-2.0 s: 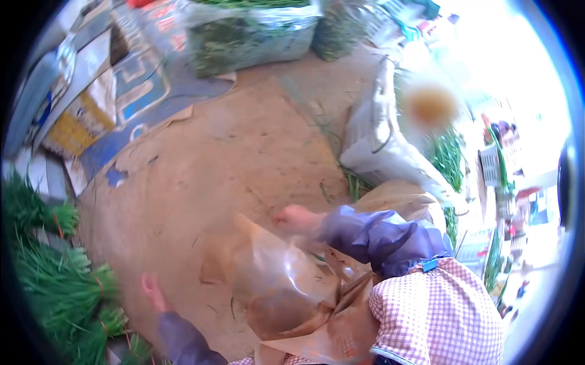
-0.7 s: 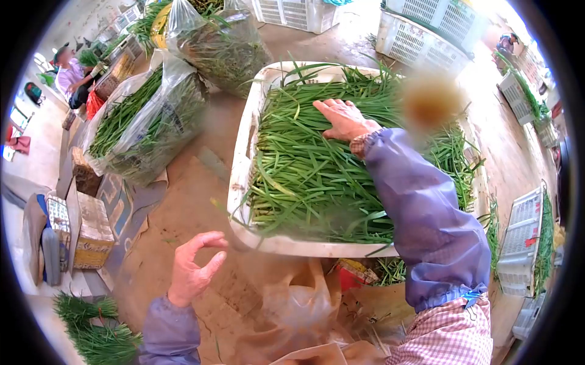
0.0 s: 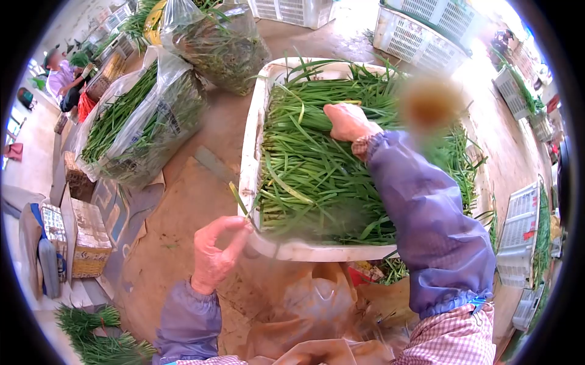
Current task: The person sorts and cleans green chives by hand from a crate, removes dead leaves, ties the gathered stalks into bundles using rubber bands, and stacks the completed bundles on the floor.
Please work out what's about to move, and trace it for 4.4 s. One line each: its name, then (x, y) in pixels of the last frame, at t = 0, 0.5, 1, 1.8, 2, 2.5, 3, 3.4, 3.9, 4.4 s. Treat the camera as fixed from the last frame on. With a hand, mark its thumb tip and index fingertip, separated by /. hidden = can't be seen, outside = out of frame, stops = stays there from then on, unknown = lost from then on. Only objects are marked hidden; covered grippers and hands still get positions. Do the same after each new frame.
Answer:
bunch of green chives: (334, 108) (350, 86) (357, 116) (346, 123) (367, 130) (379, 125) (413, 233) (419, 336) outside outside
left hand: (243, 231)/(245, 226) (326, 157)/(294, 123) (337, 116)/(330, 105) (345, 124)/(334, 110) (378, 143)/(356, 98) (408, 142)/(399, 111) (507, 195)/(520, 137) unknown
right hand: (335, 129)/(333, 118) (367, 117)/(370, 90) (402, 160)/(420, 149) (360, 106)/(361, 114) (386, 118)/(381, 121) (360, 168)/(378, 70) (528, 156)/(537, 138) unknown

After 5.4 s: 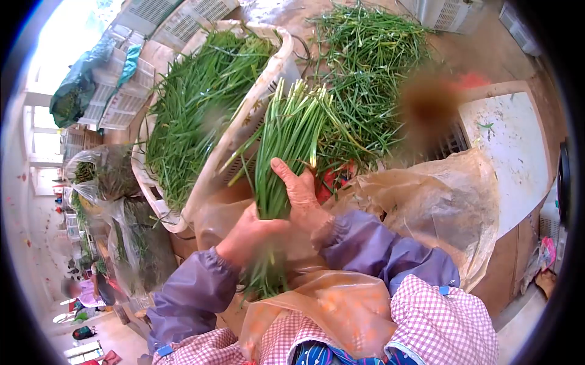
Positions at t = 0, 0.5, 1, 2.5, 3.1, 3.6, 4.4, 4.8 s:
bunch of green chives: (279, 178) (226, 212) (233, 217) (228, 220) (227, 220) (229, 219) (238, 215) (236, 226)
left hand: (287, 228)/(289, 207) (212, 280)/(208, 261) (222, 284)/(221, 273) (222, 288)/(236, 278) (220, 289)/(239, 270) (221, 288)/(239, 273) (225, 290)/(233, 276) (232, 294)/(231, 269)
right hand: (276, 160)/(279, 150) (281, 134)/(277, 136) (290, 161)/(287, 142) (276, 170)/(278, 163) (303, 133)/(298, 139) (281, 162)/(282, 160) (328, 123)/(329, 119) (272, 187)/(266, 180)

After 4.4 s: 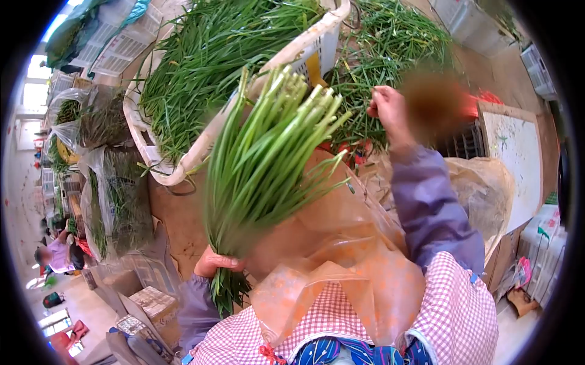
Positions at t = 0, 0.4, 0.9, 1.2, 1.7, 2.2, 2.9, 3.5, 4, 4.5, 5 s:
bunch of green chives: (261, 169) (260, 181) (275, 185) (285, 187) (287, 203) (286, 198) (276, 208) (286, 199) (290, 200) (293, 224) (259, 218)
left hand: (234, 262)/(243, 244) (243, 267)/(242, 235) (245, 267)/(247, 244) (243, 265)/(246, 245) (237, 262)/(243, 230) (248, 270)/(246, 235) (254, 271)/(248, 239) (256, 276)/(247, 241) (253, 276)/(244, 239) (247, 280)/(249, 241) (197, 258)/(194, 218)
right hand: (370, 92)/(369, 89) (314, 140)/(305, 132) (359, 103)/(352, 103) (327, 109)/(329, 94) (314, 135)/(303, 126) (397, 103)/(396, 85) (307, 195)/(313, 178) (421, 77)/(417, 88) (345, 140)/(351, 140) (310, 177)/(315, 152) (348, 61)/(336, 60)

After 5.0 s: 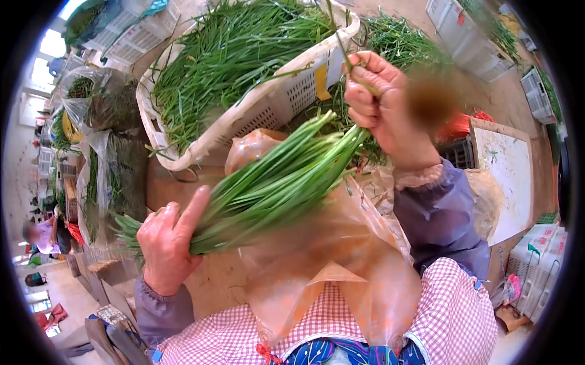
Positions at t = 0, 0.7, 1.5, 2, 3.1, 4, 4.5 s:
bunch of green chives: (265, 196) (281, 178) (278, 182) (280, 182) (280, 190) (284, 196) (277, 203)
left hand: (199, 232)/(206, 187) (227, 243)/(224, 211) (235, 243)/(223, 212) (237, 244)/(224, 214) (231, 243)/(233, 215) (231, 239)/(244, 216) (231, 243)/(243, 219)
right hand: (356, 67)/(347, 65) (375, 104)/(371, 101) (337, 127)/(344, 122) (430, 96)/(432, 93) (326, 137)/(324, 121) (357, 111)/(350, 103) (297, 172)/(300, 163)

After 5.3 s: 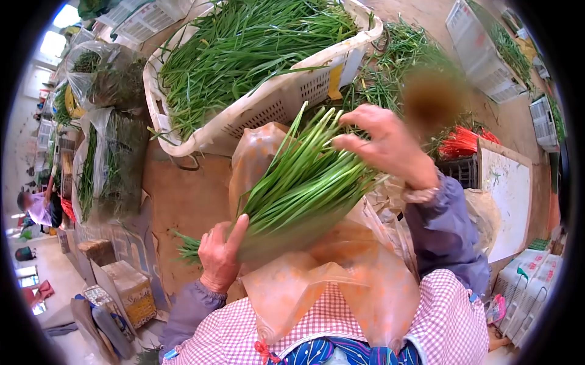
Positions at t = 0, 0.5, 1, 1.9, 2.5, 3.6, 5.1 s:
bunch of green chives: (297, 192) (287, 203) (293, 199) (299, 194) (282, 203) (278, 212) (294, 211)
left hand: (237, 241)/(244, 216) (237, 241)/(248, 217) (242, 240)/(251, 215) (237, 242)/(246, 215) (239, 240)/(247, 214) (247, 247)/(245, 217) (232, 296)/(239, 254)
right hand: (340, 141)/(345, 122) (349, 147)/(332, 133) (348, 94)/(344, 90) (349, 97)/(340, 85) (327, 132)/(321, 129) (405, 99)/(403, 105) (336, 135)/(302, 137)

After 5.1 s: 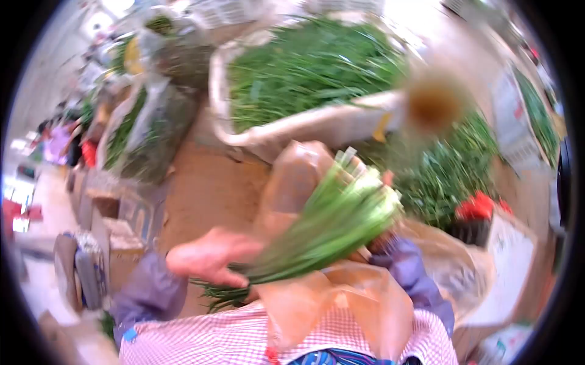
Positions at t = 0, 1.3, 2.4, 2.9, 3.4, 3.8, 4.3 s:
bunch of green chives: (324, 224) (339, 231) (348, 219) (354, 222) (352, 217) (358, 216) (367, 220)
left hand: (243, 283)/(265, 245) (358, 237)/(362, 200) (357, 238)/(365, 202) (357, 237)/(363, 198) (355, 235)/(363, 200) (348, 223)/(357, 194) (374, 239)/(385, 219)
right hand: (375, 170)/(347, 164) (391, 185)/(387, 166) (377, 210)/(379, 204) (470, 174)/(473, 171) (366, 238)/(368, 238) (431, 202)/(444, 179) (402, 193)/(399, 185)

